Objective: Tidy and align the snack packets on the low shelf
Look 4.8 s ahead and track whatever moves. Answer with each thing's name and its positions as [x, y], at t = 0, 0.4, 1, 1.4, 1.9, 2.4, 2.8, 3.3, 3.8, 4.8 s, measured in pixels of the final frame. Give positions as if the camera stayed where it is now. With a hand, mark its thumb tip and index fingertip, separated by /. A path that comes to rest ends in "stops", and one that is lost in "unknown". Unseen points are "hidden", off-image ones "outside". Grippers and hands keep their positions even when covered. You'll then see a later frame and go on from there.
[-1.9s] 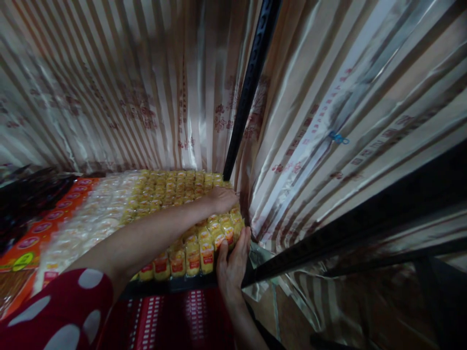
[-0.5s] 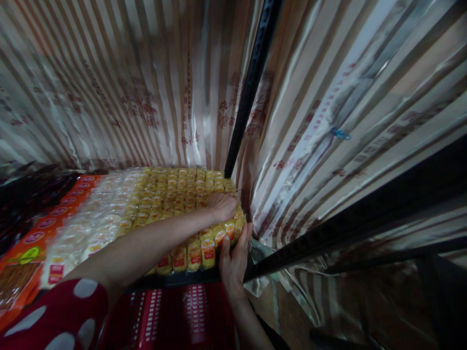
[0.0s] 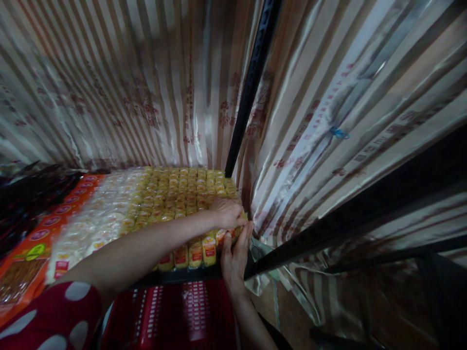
left hand: [245, 220]/[236, 219] [240, 215]/[236, 216] [240, 214]/[237, 215] [235, 237]/[232, 237] [221, 287]/[233, 268] [189, 294]/[202, 272] [180, 302]/[195, 280] [176, 294]/[192, 267] [178, 293]/[193, 261] [146, 280]/[154, 259]
right hand: [229, 235]/[248, 223] [229, 237]/[245, 223] [228, 244]/[241, 227] [229, 246]/[238, 229] [232, 250]/[238, 230] [225, 256]/[225, 233] [207, 262]/[206, 249] [202, 260]/[203, 246] [195, 253]/[202, 243] [187, 255]/[198, 246]

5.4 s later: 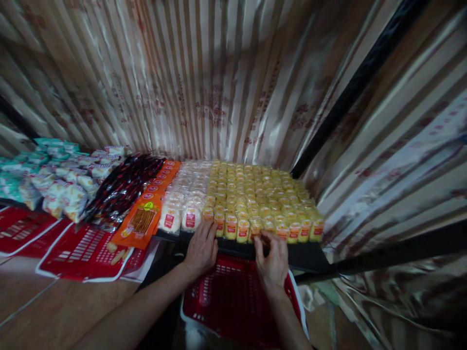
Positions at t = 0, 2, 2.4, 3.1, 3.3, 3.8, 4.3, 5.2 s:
left hand: [213, 241]/[218, 226] [98, 335]/[113, 335] outside outside/[15, 274] [6, 261]/[23, 258] [25, 256]/[45, 252] [13, 253]/[34, 248] [16, 257]/[37, 248]

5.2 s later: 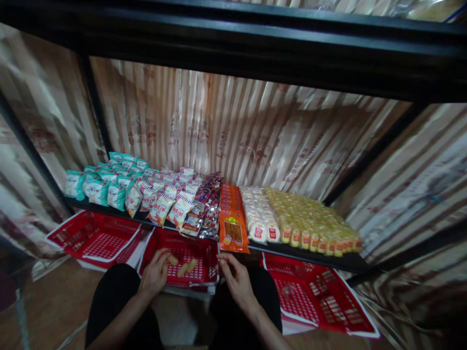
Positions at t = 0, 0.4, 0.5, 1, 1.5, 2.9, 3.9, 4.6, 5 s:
silver and dark red foil packets: [205, 214] [205, 214] [205, 214] [205, 214] [214, 218] [210, 222] stops
left hand: [164, 261]/[172, 254] [197, 225]/[202, 219] [202, 219]/[206, 212] [207, 203]/[209, 191] [210, 199]/[206, 188] [216, 200]/[212, 188] [214, 201]/[212, 195] stops
right hand: [221, 260]/[216, 260] [228, 237]/[223, 238] [228, 230]/[224, 231] [227, 195]/[223, 195] [221, 178]/[221, 180] [204, 185]/[204, 182] stops

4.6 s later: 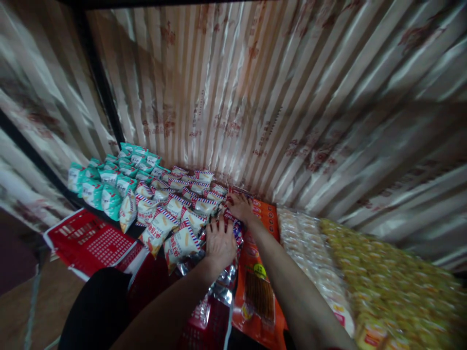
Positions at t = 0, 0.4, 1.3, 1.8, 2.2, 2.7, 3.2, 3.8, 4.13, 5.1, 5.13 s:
silver and dark red foil packets: [225, 258] [226, 257] [226, 252] [226, 253] [225, 257] [220, 260] [220, 259] [220, 259] [220, 259] [213, 265] [213, 264]
white snack bag with striped edge: [181, 245] [181, 245] [181, 245] [181, 245] [181, 245] [185, 235] [189, 236] [186, 236] [186, 237] [183, 239] [183, 239]
left hand: [232, 236]/[230, 220] [234, 238]/[230, 222] [238, 258]/[229, 236] [233, 265]/[225, 238] [200, 269]/[210, 250] [183, 249]/[175, 232] [189, 246]/[182, 231] [181, 255]/[177, 239] [181, 252]/[176, 236] [162, 253]/[157, 237] [160, 252]/[154, 236]
right hand: [225, 205]/[228, 198] [222, 204]/[227, 198] [221, 207]/[226, 201] [222, 208]/[230, 193] [221, 208]/[229, 195] [221, 208]/[229, 195] [220, 208]/[228, 196] [218, 206]/[229, 195] [219, 201]/[229, 194] [224, 225]/[223, 218] [222, 229]/[221, 221]

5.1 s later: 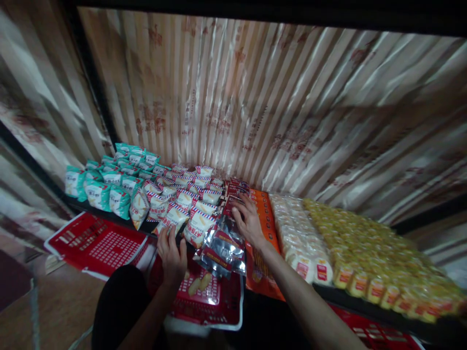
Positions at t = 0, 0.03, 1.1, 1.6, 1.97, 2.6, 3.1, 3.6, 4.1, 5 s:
silver and dark red foil packets: [226, 245] [227, 243] [230, 228] stops
left hand: [182, 240]/[175, 227] [180, 239]/[173, 227] [173, 233]/[163, 218] [174, 233]/[165, 218] [171, 232]/[164, 220] [171, 233]/[170, 224] [166, 233]/[166, 225] [150, 235]/[152, 221] [130, 229]/[138, 213] [134, 224]/[143, 207]
right hand: [234, 209]/[231, 204] [233, 212]/[230, 207] [207, 249]/[203, 242] [195, 249]/[190, 236] [192, 245]/[188, 234] [194, 248]/[187, 238] [192, 252]/[185, 243] [175, 257]/[169, 245] [134, 237]/[138, 221] [141, 213]/[151, 202]

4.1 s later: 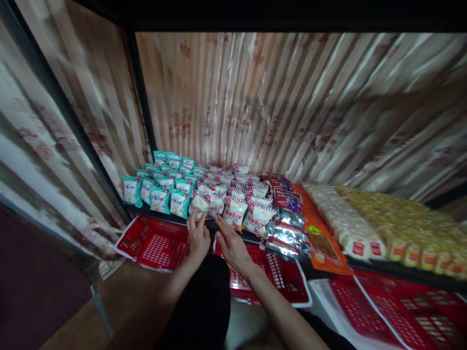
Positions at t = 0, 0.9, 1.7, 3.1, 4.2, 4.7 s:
left hand: [203, 228]/[207, 213] [201, 224]/[206, 208] [200, 228]/[205, 211] [164, 295]/[175, 282] [82, 257]/[95, 250] [136, 226]/[147, 214]
right hand: [218, 234]/[214, 219] [211, 213]/[212, 202] [215, 221]/[213, 212] [168, 288]/[169, 278] [160, 227]/[166, 215] [169, 217]/[174, 206]

